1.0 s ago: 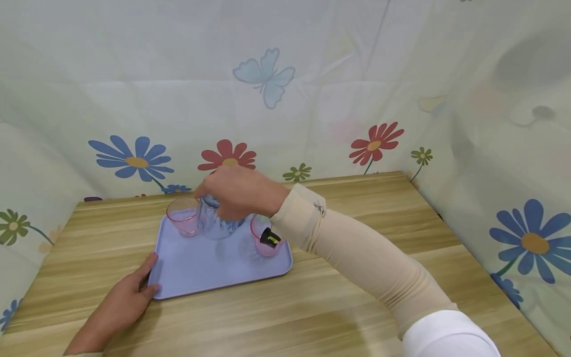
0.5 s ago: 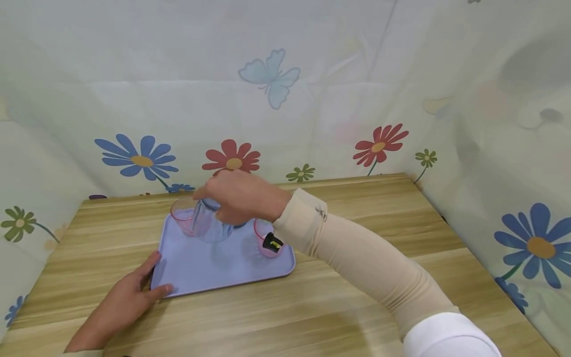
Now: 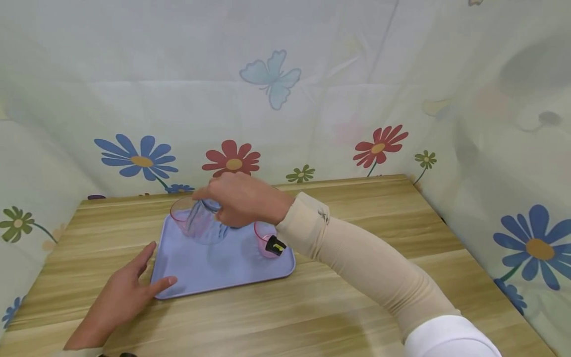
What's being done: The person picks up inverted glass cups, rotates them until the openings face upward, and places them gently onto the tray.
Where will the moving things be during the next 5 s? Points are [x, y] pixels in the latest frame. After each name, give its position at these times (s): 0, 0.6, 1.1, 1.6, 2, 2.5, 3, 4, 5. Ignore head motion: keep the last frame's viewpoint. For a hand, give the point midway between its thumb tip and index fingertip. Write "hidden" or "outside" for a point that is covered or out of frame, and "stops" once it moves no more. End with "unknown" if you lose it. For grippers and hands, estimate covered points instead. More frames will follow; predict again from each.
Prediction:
clear blue glass cup: [206, 220] [200, 222] [196, 225] [197, 224] [198, 221] [198, 217] [201, 214] [195, 209] [198, 204]
left hand: [164, 256] [172, 241] [184, 228] [189, 223] [190, 222] [190, 219] [190, 216] [194, 208] [184, 203]
right hand: [202, 206] [199, 208] [198, 209] [201, 207] [204, 206] [206, 205] [208, 206] [190, 216] [192, 203]

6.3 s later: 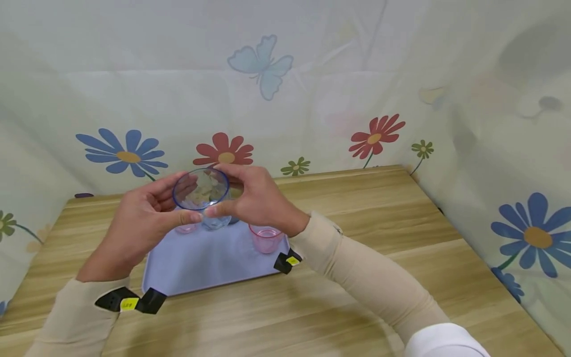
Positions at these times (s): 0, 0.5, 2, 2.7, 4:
clear blue glass cup: [204, 196] [212, 203] [219, 213] [221, 217] hidden
left hand: [194, 190] [202, 196] [214, 209] [212, 212] unknown
right hand: [203, 193] [211, 201] [220, 211] [223, 213] unknown

